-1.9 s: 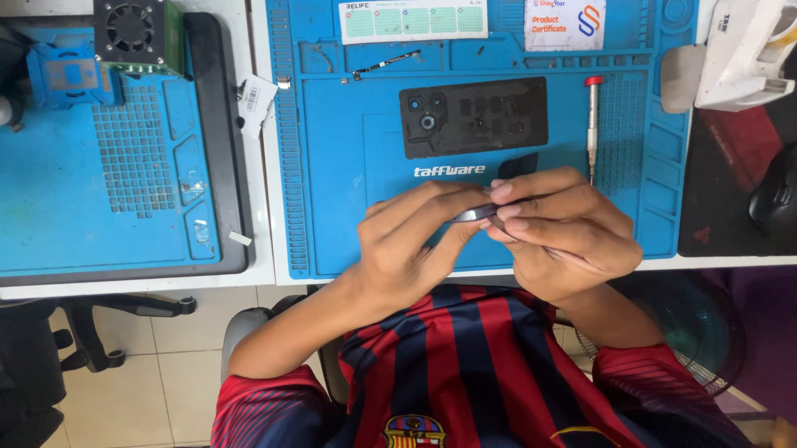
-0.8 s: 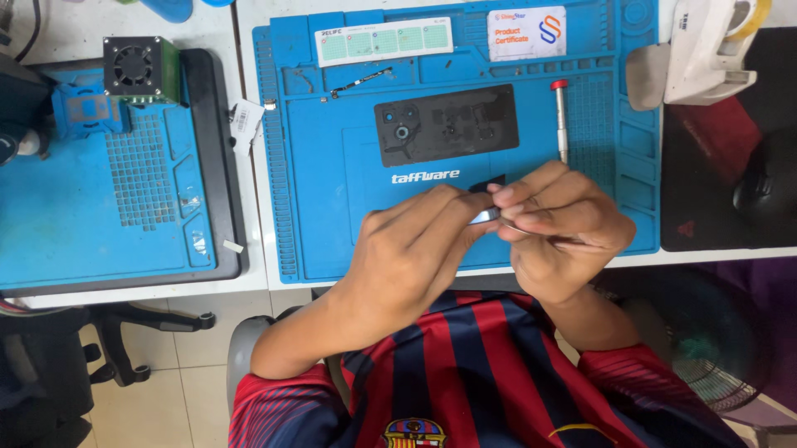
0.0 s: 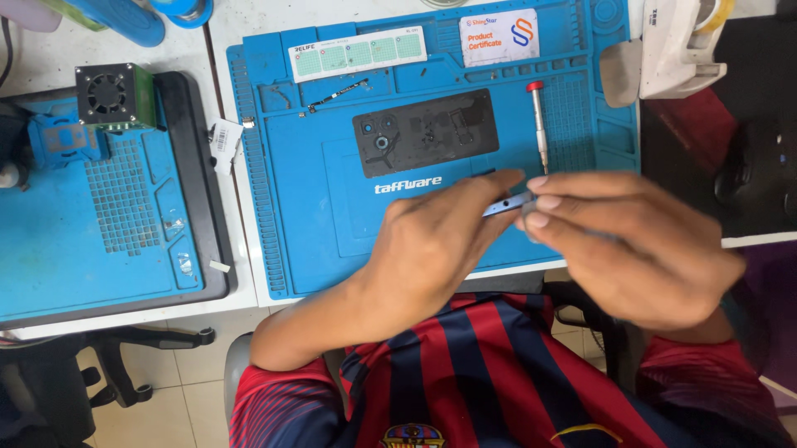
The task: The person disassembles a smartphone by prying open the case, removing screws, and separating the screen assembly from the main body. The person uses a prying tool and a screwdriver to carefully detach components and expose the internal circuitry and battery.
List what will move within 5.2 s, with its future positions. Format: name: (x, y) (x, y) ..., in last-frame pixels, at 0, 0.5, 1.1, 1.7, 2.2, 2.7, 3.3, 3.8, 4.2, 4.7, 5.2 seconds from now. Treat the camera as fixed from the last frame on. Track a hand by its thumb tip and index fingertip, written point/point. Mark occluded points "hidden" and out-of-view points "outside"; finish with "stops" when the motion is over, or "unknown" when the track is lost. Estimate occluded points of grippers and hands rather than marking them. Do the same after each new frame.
blue-framed smartphone body: (504, 204) (515, 219) (513, 212) (504, 212) (512, 209) (506, 214) (500, 217) (415, 208) (433, 201) (437, 199) (441, 202)
thin metal prying pick: (529, 210) (550, 214) (552, 220) (536, 215) (529, 222) (503, 239) (535, 205) (503, 203) (537, 184) (536, 197) (536, 193)
left hand: (511, 219)/(510, 180) (539, 226)/(526, 203) (538, 215)/(517, 197) (549, 213)/(508, 196) (567, 221)/(518, 174) (554, 204)/(523, 166) (554, 209)/(483, 124) (499, 210)/(453, 117) (503, 215)/(472, 198) (506, 206)/(473, 196) (508, 201)/(478, 201)
right hand: (529, 216)/(532, 207) (533, 228)/(549, 222) (555, 241)/(562, 231) (532, 224)/(541, 217) (523, 233)/(539, 223) (501, 244)/(499, 230) (531, 207)/(555, 176) (512, 196)/(518, 182) (543, 181)/(557, 169) (541, 187)/(554, 183) (552, 176)/(549, 187)

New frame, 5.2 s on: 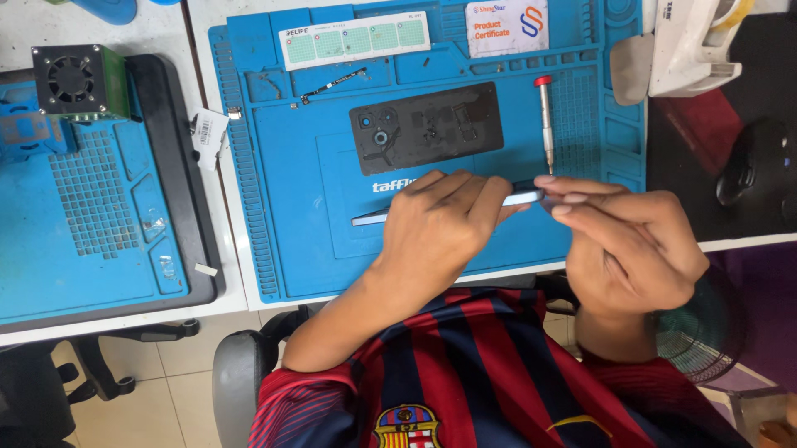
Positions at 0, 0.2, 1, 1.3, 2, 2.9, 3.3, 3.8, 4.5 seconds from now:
blue-framed smartphone body: (448, 207) (460, 203) (477, 198) (490, 203) (487, 197) (490, 199) (483, 197) (475, 201) (464, 205)
thin metal prying pick: (552, 203) (550, 195) (540, 191) (541, 201) (511, 201) (490, 209) (490, 213) (469, 218) (428, 229)
left hand: (518, 207)/(488, 207) (514, 194)/(499, 200) (498, 196)/(502, 197) (475, 223)/(466, 194) (453, 217)/(446, 199) (455, 221)/(449, 205) (457, 218)/(447, 199) (448, 220)/(430, 201) (430, 224)/(428, 203)
right hand: (569, 185)/(566, 198) (571, 189)/(564, 198) (553, 190)/(549, 187) (544, 198)/(544, 200) (513, 204)/(510, 203) (491, 202)/(491, 199) (487, 212)/(497, 208) (469, 221)/(470, 218) (436, 233)/(430, 231)

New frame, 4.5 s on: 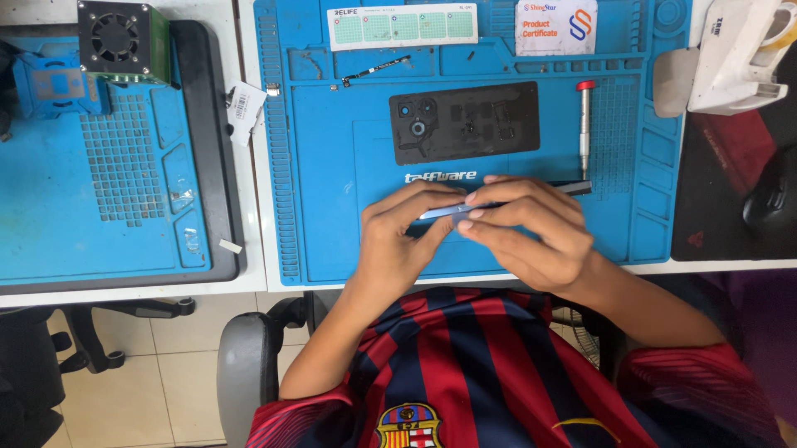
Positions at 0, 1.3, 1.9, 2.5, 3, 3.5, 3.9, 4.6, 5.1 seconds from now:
blue-framed smartphone body: (498, 200) (491, 209) (495, 192) (502, 199) (508, 204) (522, 208) (547, 187) (558, 186) (560, 201)
thin metal prying pick: (461, 221) (516, 221) (565, 244) (545, 222) (559, 224) (578, 219) (594, 193) (614, 195) (605, 213)
left hand: (459, 217)/(460, 197) (500, 227)/(491, 195) (533, 204)/(545, 169) (542, 224)/(546, 184) (551, 233)/(555, 192) (565, 226)/(568, 191) (578, 207)/(604, 164) (590, 201)/(513, 128) (591, 208)/(531, 132)
right hand: (468, 227)/(464, 223) (503, 216)/(518, 227) (563, 238)/(586, 245) (539, 222)/(562, 220) (552, 226)/(576, 227) (571, 207)/(603, 218) (596, 204)/(603, 192) (593, 201)/(612, 198) (608, 213)/(636, 205)

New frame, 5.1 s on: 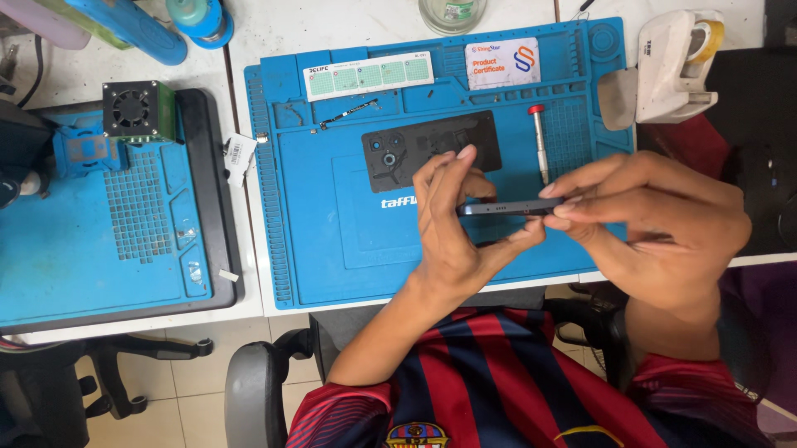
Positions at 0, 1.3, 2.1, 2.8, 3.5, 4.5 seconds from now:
blue-framed smartphone body: (511, 208) (503, 224) (475, 204) (477, 236) (441, 210) (446, 181)
thin metal prying pick: (548, 214) (516, 241) (474, 212) (529, 261) hidden hidden
left hand: (548, 215)/(471, 151) (527, 231)/(468, 164) (515, 207)/(449, 145) (520, 235)/(468, 180) (473, 212)/(494, 197) (475, 227)/(471, 146)
right hand: (553, 214)/(570, 203) (515, 260)/(521, 246) (467, 215)/(480, 214) (508, 266)/(542, 267) (513, 291)/(523, 319) (531, 176)/(505, 175)

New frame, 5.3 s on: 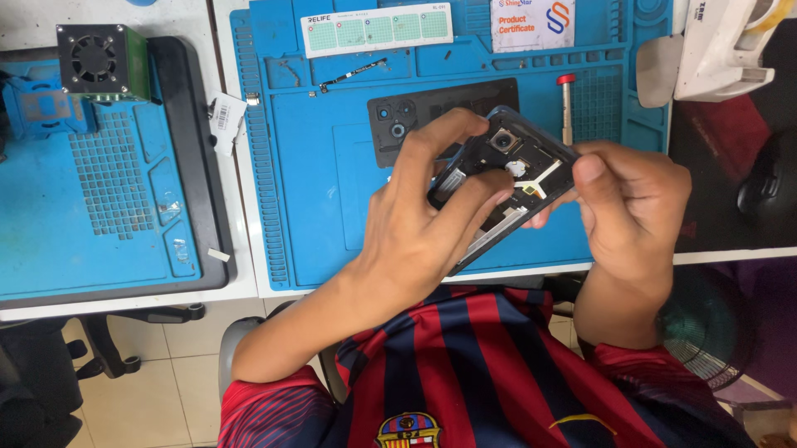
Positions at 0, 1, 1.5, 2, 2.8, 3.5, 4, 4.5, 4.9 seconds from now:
blue-framed smartphone body: (488, 193) (485, 189) (483, 190) (483, 193) (481, 195) (487, 200) (490, 202) (487, 205) (479, 212)
left hand: (505, 193)/(502, 177) (492, 173)/(484, 162) (487, 169)/(482, 155) (491, 174)/(482, 153) (477, 187)/(468, 179) (476, 207)/(482, 206) (483, 210)/(474, 179) (483, 217)/(469, 181) (498, 211)/(470, 157)
right hand: (586, 161)/(546, 171) (565, 144)/(531, 165) (558, 137)/(527, 165) (559, 138)/(528, 160) (562, 147)/(531, 172) (569, 145)/(542, 165) (573, 147)/(544, 167) (570, 155)/(540, 175) (557, 161)/(529, 177)

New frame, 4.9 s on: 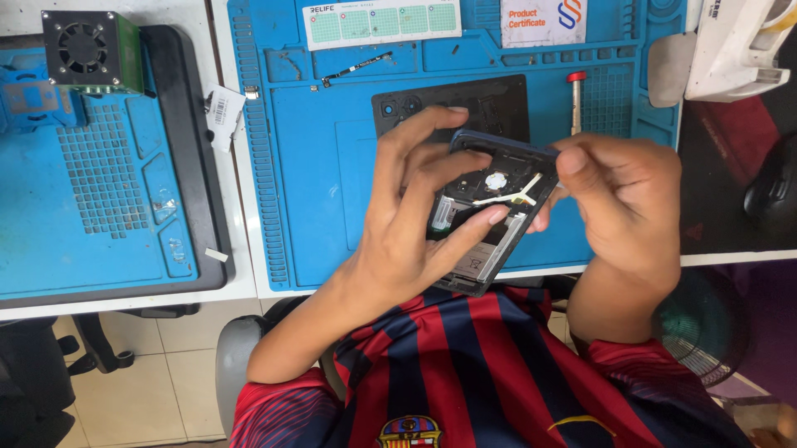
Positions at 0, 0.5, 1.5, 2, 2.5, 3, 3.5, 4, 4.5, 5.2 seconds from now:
blue-framed smartphone body: (486, 210) (481, 212) (481, 212) (490, 215) (487, 212) (490, 217) (480, 219) (476, 219) (471, 213) (489, 166)
thin metal prying pick: hidden hidden hidden (580, 167) (577, 170) (575, 172) (556, 186) (554, 190) (549, 182) (568, 164)
left hand: (505, 209)/(478, 154) (508, 200)/(481, 150) (503, 203)/(479, 159) (513, 201)/(488, 158) (514, 201)/(486, 162) (517, 200)/(486, 165) (509, 189)/(477, 160) (509, 189)/(474, 161) (503, 180)/(471, 157) (530, 202)/(466, 96)
right hand: (567, 158)/(537, 173) (564, 159)/(530, 168) (537, 164)/(529, 163) (533, 163)/(538, 171) (541, 170)/(541, 158) (532, 162)/(535, 165) (566, 167)/(532, 174) (562, 168)/(533, 171) (555, 158)/(528, 172) (584, 131)/(552, 175)

